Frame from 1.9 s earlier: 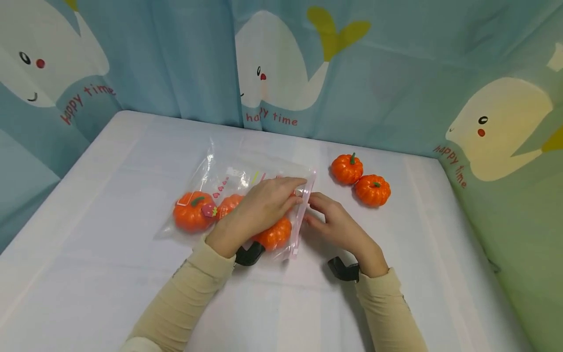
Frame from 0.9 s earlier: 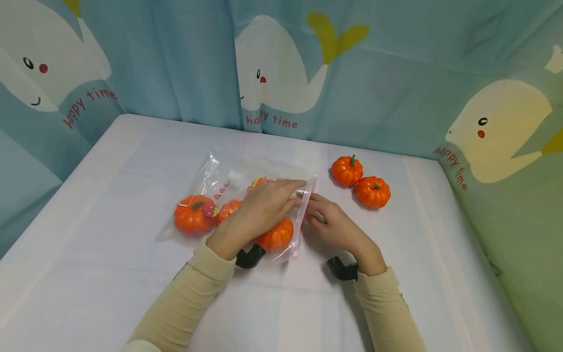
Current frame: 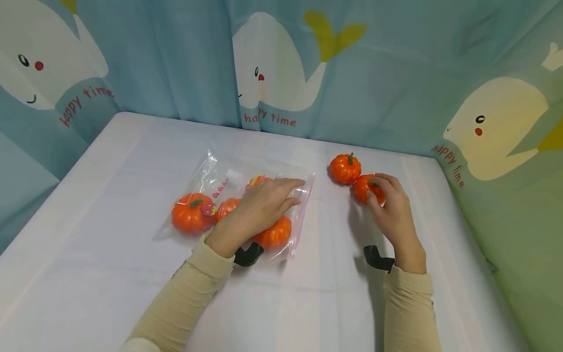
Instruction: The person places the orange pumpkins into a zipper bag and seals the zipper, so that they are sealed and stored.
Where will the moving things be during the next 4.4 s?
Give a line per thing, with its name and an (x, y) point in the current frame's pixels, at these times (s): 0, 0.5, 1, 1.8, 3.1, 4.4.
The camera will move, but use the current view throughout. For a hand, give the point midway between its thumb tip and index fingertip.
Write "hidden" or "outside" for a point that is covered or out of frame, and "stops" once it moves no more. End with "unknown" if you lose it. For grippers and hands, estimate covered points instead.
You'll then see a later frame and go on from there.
small orange pumpkin: (369, 190) (366, 191) (357, 195) (333, 201) (290, 204) (283, 201)
left hand: (302, 194) (303, 195) (303, 194) (301, 192) (297, 188) (288, 193)
right hand: (370, 189) (363, 195) (352, 196) (331, 208) (286, 212) (297, 221)

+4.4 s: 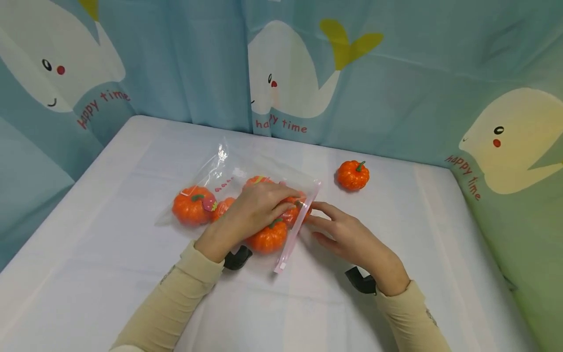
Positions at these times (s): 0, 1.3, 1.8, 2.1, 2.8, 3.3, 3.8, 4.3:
clear zipper bag with pink seal: (242, 202) (244, 199) (242, 200) (242, 200) (242, 200) (241, 200) (259, 199) (259, 200)
small orange pumpkin: (258, 190) (258, 190) (258, 190) (258, 190) (258, 190) (258, 190) (243, 181) (245, 183)
right hand: (307, 228) (290, 223) (308, 219) (331, 205) (348, 179) (347, 172) (348, 177) (349, 185)

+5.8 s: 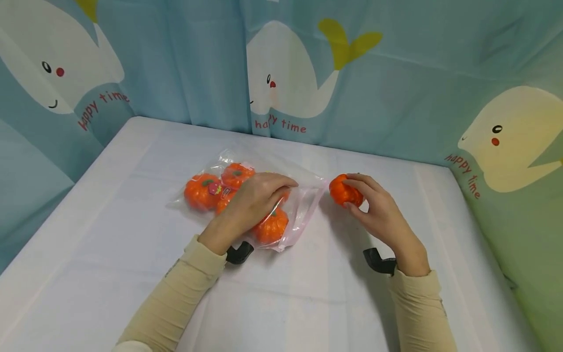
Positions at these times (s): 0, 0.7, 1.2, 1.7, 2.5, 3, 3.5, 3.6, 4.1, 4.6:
small orange pumpkin: (238, 177) (225, 166) stops
small orange pumpkin: (346, 191) (324, 206) (311, 213) (300, 209) (299, 208) (293, 205) (289, 200) (287, 197) (286, 196) (283, 192)
right hand: (346, 196) (324, 212) (309, 221) (301, 221) (314, 224) (310, 215) (301, 221) (298, 221) (298, 222) (306, 217)

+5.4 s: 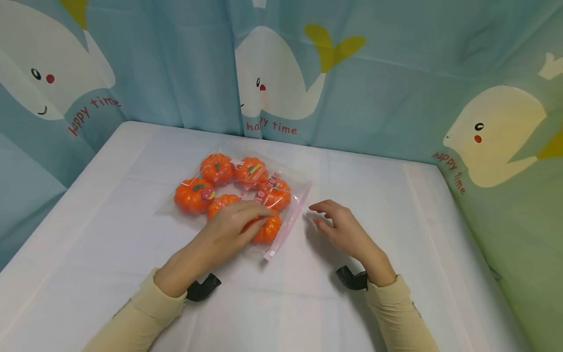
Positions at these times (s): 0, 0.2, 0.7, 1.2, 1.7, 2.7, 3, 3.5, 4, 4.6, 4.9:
left hand: (271, 220) (263, 235) (258, 268) (257, 263) (266, 258) (276, 264) (276, 265) (284, 265) (285, 263) (287, 269) (287, 271)
right hand: (312, 215) (311, 217) (303, 201) (295, 207) (293, 215) (293, 221) (299, 227) (287, 252) (274, 257) (283, 245) (286, 233)

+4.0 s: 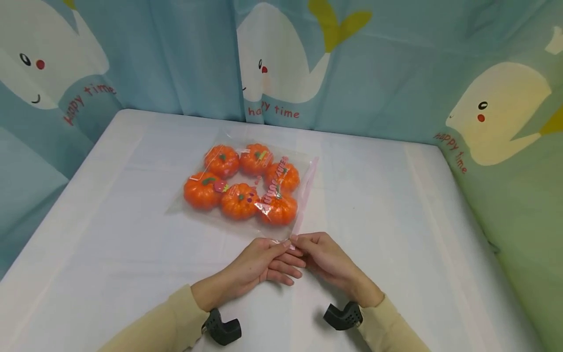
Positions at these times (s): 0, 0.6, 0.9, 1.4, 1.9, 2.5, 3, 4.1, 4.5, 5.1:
left hand: (297, 250) (300, 256) (300, 258) stops
right hand: (286, 245) (293, 232) (296, 221) (303, 206) (310, 191) (315, 183) (317, 178) (322, 163) (321, 165) (317, 165)

